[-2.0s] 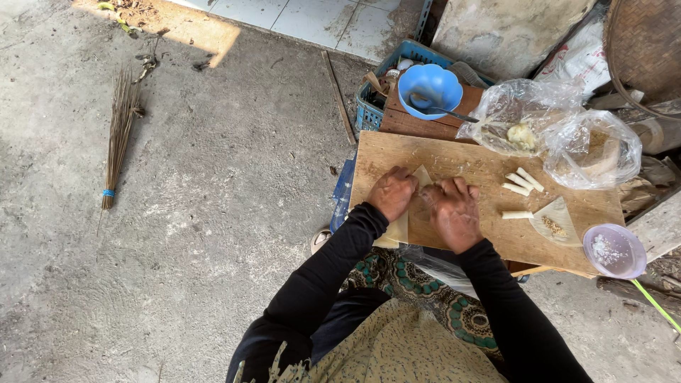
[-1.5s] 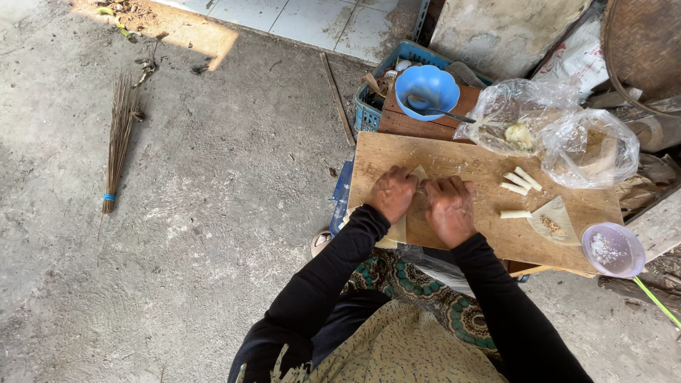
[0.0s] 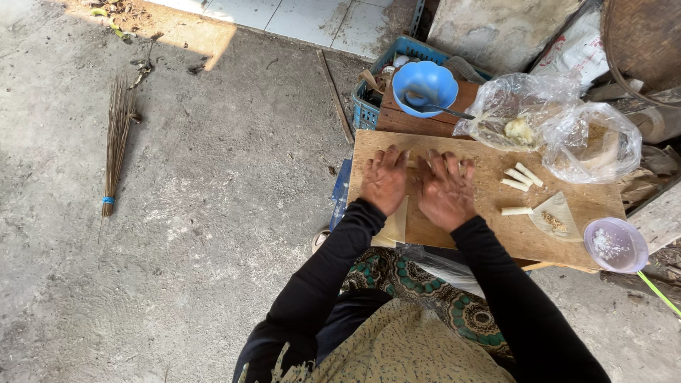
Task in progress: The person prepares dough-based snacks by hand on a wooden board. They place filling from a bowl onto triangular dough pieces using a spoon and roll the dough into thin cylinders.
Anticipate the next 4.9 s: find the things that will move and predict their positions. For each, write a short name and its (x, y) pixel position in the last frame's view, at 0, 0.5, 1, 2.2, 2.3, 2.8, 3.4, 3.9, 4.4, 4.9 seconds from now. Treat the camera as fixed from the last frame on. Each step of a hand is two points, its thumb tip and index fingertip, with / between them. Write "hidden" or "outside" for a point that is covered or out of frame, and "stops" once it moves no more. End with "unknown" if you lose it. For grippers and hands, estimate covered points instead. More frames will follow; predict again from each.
filled dough piece, rolled: (415, 164) (472, 151) (486, 185) stops
filled dough piece, rolled: (554, 218) (554, 218) (554, 218) (554, 218) (554, 218) (554, 218) (554, 197) (549, 195) (541, 195) (538, 191)
left hand: (396, 171)/(401, 149) (331, 204)/(335, 194) (352, 212)/(338, 207) (356, 187)/(342, 174) (386, 184)/(379, 170) (508, 208)/(499, 203) (520, 201)/(525, 191) (514, 205)/(529, 200) (515, 208)/(519, 203) (514, 200)/(523, 192)
right hand: (415, 179)/(422, 162) (479, 163)/(480, 152) (584, 239)/(586, 239) (578, 235)/(580, 234) (568, 236)/(573, 236) (556, 225)/(565, 232) (553, 216)/(553, 210) (542, 227)/(546, 211) (543, 219)/(546, 214) (545, 205)/(549, 200)

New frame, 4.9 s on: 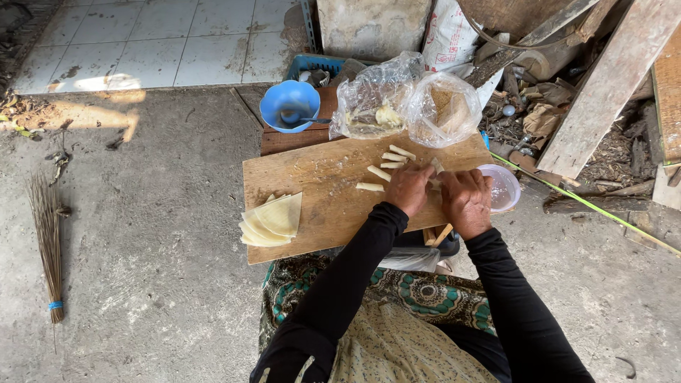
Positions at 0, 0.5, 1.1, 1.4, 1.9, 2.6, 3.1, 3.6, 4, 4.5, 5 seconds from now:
filled dough piece, rolled: (435, 174) (434, 177) (436, 173) (438, 174) (440, 173) (432, 164) (388, 163) (389, 170) stops
small purple plastic bowl: (496, 187) (496, 187) (496, 187) (496, 187) (496, 187) (496, 187) (496, 187) (500, 185) (509, 237) (402, 246) hidden
left hand: (423, 187)/(429, 177) (421, 184)/(423, 181) (426, 180)/(427, 178) (429, 184)/(434, 171) (429, 190)/(432, 175) (418, 180)/(420, 157) (323, 240)/(322, 235) (290, 298)/(289, 294) (301, 295)/(301, 291) (311, 286)/(309, 281) (314, 285)/(312, 279)
right hand: (443, 186)/(444, 180) (437, 188)/(442, 184) (443, 188)/(446, 184) (446, 186)/(444, 178) (442, 195)/(445, 174) (435, 174)/(441, 159) (409, 167)/(411, 163) (524, 189)/(530, 187) (539, 234)/(534, 232) (416, 233)/(416, 232) (407, 232)/(413, 241)

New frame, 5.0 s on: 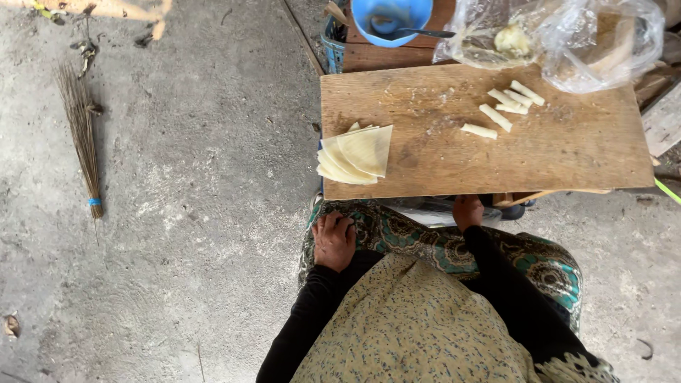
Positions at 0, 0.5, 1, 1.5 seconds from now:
triangular dough wrapper: (368, 148) (359, 160) (367, 142) (390, 168)
left hand: (351, 228)/(349, 222) (356, 230)/(355, 225) (359, 223)/(352, 217) (355, 219)/(344, 203)
right hand: (455, 184)/(459, 194) (384, 182)/(384, 165) (399, 141)/(394, 136) (426, 171)/(424, 157)

